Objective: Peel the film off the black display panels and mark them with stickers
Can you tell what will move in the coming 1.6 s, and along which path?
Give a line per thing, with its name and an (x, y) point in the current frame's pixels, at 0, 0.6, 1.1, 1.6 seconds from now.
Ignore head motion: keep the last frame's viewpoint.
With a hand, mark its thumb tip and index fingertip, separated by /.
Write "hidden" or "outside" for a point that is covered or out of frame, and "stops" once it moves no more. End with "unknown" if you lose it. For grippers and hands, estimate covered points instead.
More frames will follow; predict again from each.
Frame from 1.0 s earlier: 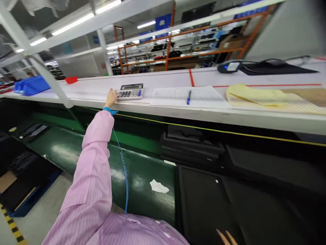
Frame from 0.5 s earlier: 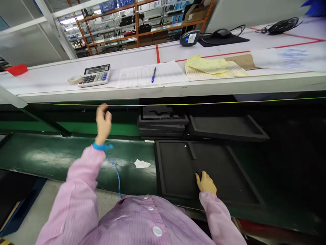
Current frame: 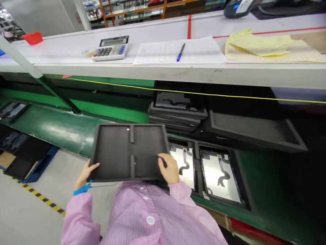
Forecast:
black foam tray: (130, 152) (107, 144) (118, 145) (118, 145)
white wiping cloth: (151, 145) (156, 141) (160, 133) hidden
black display panel: (182, 165) (182, 165) (180, 165) (183, 185)
left hand: (94, 157)/(92, 152) (121, 150)/(118, 146) (146, 166)/(144, 159) (166, 176)/(165, 157)
right hand: (160, 158)/(162, 156) (154, 143)/(157, 141) (165, 141)/(168, 141) (207, 121)/(199, 126)

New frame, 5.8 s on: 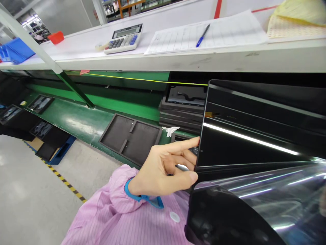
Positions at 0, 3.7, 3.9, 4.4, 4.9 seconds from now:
black display panel: (260, 167) (262, 182) (258, 180) (258, 179) (308, 182)
left hand: (205, 184)/(210, 135) (222, 179)/(201, 161) (215, 171)/(202, 161) (215, 170)/(203, 161) (195, 204)/(193, 139)

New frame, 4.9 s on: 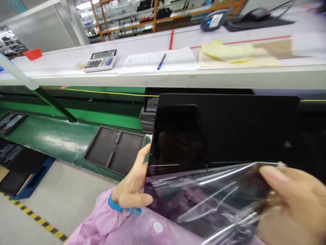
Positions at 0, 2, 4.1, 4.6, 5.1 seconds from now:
black display panel: (219, 163) (199, 157) (189, 149) (191, 150) (182, 159)
clear protective film: (214, 201) (177, 120) hidden hidden hidden
right hand: (256, 160)/(278, 205) (224, 111)/(233, 122) unknown

